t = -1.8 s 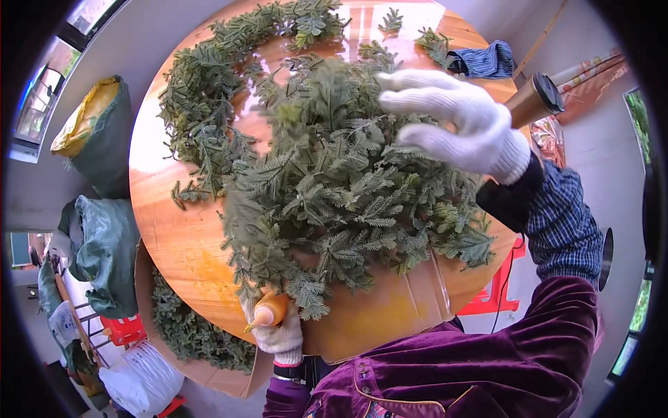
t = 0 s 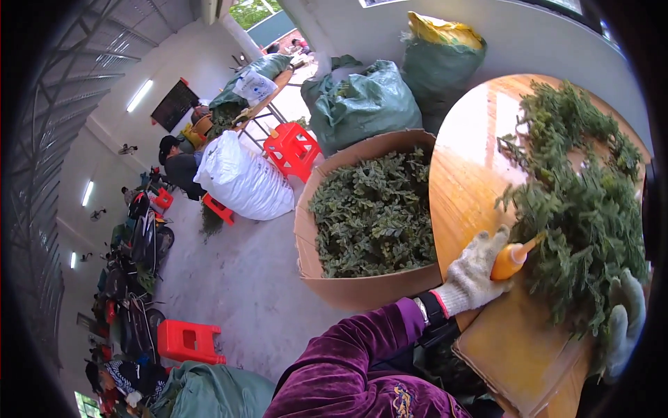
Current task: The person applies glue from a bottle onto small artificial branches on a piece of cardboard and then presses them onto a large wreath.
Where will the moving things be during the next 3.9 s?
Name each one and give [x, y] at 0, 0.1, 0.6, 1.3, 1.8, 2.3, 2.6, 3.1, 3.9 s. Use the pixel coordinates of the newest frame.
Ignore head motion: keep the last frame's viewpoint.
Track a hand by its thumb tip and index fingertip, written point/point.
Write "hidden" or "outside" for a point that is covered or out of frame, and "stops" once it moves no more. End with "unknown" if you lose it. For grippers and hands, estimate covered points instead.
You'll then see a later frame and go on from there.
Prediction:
orange glue squeeze bottle: [508, 261] [506, 258] [479, 254] [484, 250] [489, 256] [506, 339] [534, 392] [586, 376] [586, 378]
left hand: [505, 282]/[499, 231] [503, 283]/[496, 231] [492, 283]/[479, 231] [497, 278]/[483, 229] [494, 279]/[483, 224] [504, 363]/[519, 305] [513, 406]/[548, 362] [548, 266]/[577, 235] [506, 174]/[502, 156]

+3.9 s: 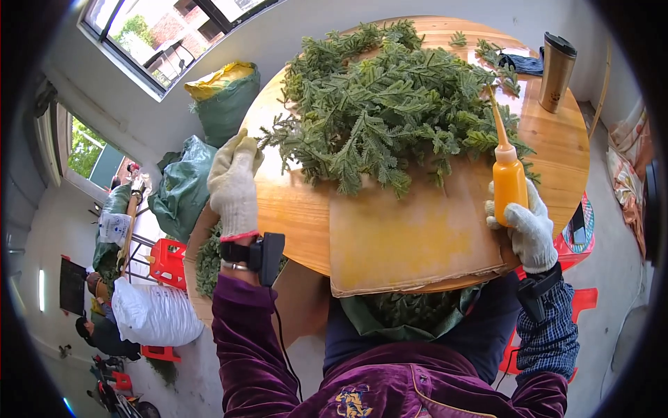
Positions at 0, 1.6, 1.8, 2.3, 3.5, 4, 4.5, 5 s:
orange glue squeeze bottle: [509, 188] [498, 201] [496, 203] [490, 233] [487, 220] [491, 216] [487, 208] [495, 206]
left hand: [248, 143]/[245, 135] [376, 260]/[373, 219] [378, 269]/[380, 235] [381, 275]/[383, 249] stops
right hand: [512, 206]/[506, 172] [507, 224]/[501, 177] [504, 224]/[499, 179] [495, 252]/[495, 202] [495, 237]/[485, 192] [498, 236]/[488, 188] [495, 227]/[483, 182] [501, 220]/[490, 179]

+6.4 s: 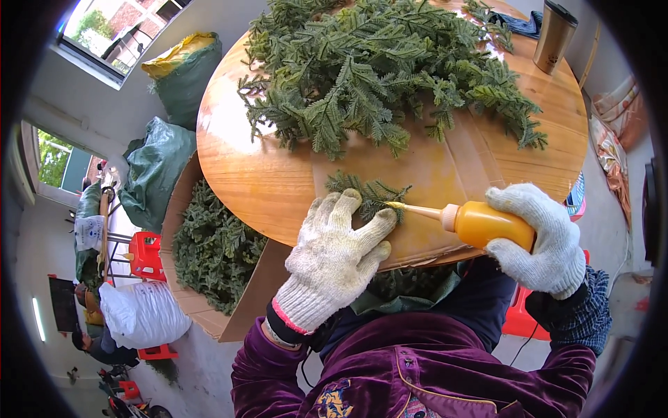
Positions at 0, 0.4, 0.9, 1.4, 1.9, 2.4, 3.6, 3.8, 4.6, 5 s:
orange glue squeeze bottle: [491, 226] [494, 225] [490, 216] [464, 231] [464, 232] [457, 226] [493, 221] [525, 205] [464, 225] [481, 224]
left hand: [381, 248]/[387, 214] [378, 249]/[386, 212] [388, 248]/[388, 211] [392, 250]/[387, 212] [359, 209]/[335, 179] [363, 210]/[338, 181] [363, 210]/[338, 175] [361, 206]/[337, 164] [368, 208]/[340, 167] [368, 207]/[340, 165]
right hand: [495, 249]/[496, 198] [499, 249]/[499, 197] [502, 231]/[498, 188] [467, 257]/[477, 207] [465, 256]/[473, 207] [462, 255]/[465, 200] [503, 251]/[500, 193] [531, 230]/[525, 179] [469, 250]/[468, 197] [490, 246]/[488, 195]

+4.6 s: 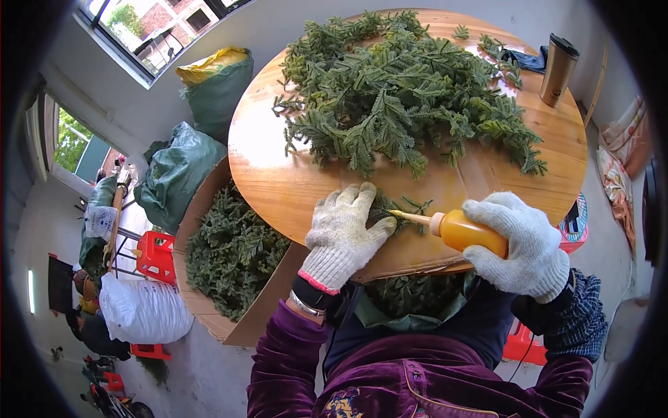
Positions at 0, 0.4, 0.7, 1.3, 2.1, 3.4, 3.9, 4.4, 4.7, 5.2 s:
orange glue squeeze bottle: [471, 233] [485, 234] [522, 208] [508, 195] [509, 185] [506, 243] [506, 248] [492, 264] stops
small forked fir sprig: [396, 213] [397, 211] [397, 216] [407, 318] hidden hidden hidden hidden hidden hidden
left hand: [389, 222]/[366, 185] [389, 221]/[367, 183] [387, 223]/[373, 185] [387, 325]/[388, 304] [347, 146]/[333, 125] [382, 255]/[385, 223] [383, 252]/[379, 206] [379, 251]/[368, 201] [385, 241]/[361, 197] [387, 251]/[360, 206]
right hand: [475, 255]/[474, 209] [493, 253]/[491, 209] [530, 217]/[519, 183] [529, 195]/[509, 172] [523, 202]/[510, 168] [511, 270]/[513, 213] [505, 279]/[511, 226] [492, 297]/[497, 244] stops

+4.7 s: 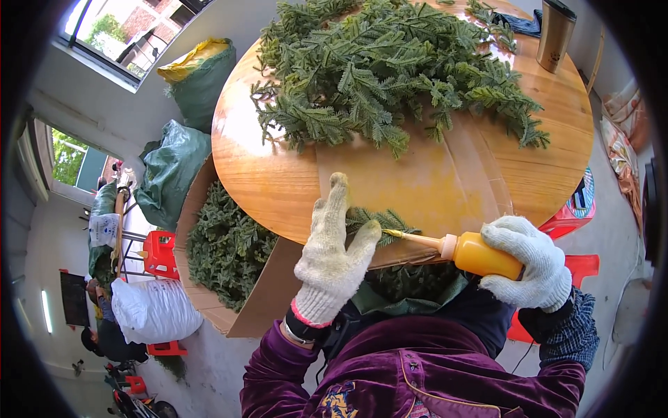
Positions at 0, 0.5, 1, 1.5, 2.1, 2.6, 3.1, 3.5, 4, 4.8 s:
orange glue squeeze bottle: [485, 256] [488, 256] [470, 251] [471, 248] [473, 253] [459, 255] [455, 249] [475, 243] [490, 243] [518, 232]
left hand: [368, 230]/[337, 183] [372, 239]/[339, 193] [376, 238]/[335, 185] [375, 239]/[328, 188] [376, 235]/[352, 175] [374, 238]/[337, 186] unknown
right hand: [486, 289]/[490, 233] [488, 289]/[492, 230] [472, 280]/[474, 226] [472, 274]/[478, 221] [473, 276]/[481, 225] [461, 283]/[465, 232] [467, 276]/[456, 227] [488, 270]/[473, 222] [504, 267]/[488, 220] [527, 259]/[512, 210]

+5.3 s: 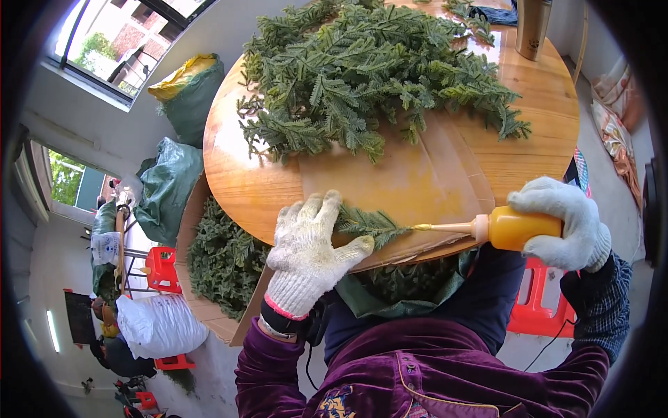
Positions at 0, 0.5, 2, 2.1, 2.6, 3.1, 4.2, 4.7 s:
orange glue squeeze bottle: [521, 229] [497, 171] [491, 165] [491, 166] [492, 165] [490, 162] [439, 245] [447, 240]
small tapered fir sprig: [369, 226] [388, 303] hidden hidden hidden hidden hidden hidden
small flat fir sprig: hidden hidden [328, 151] [332, 150] [295, 184] [358, 215] [362, 208] [363, 207]
left hand: [360, 240]/[333, 197] [365, 307]/[356, 289] [320, 175]/[312, 154] [324, 178]/[318, 160] [292, 221]/[285, 201] [340, 235]/[318, 192] [369, 231]/[330, 197] [374, 234]/[332, 199]
right hand: [529, 263]/[515, 204] [518, 183]/[492, 145] [503, 187]/[484, 144] [504, 185]/[485, 144] [509, 177]/[486, 141] [498, 189]/[488, 142] [444, 274]/[445, 224] [460, 272]/[446, 220]

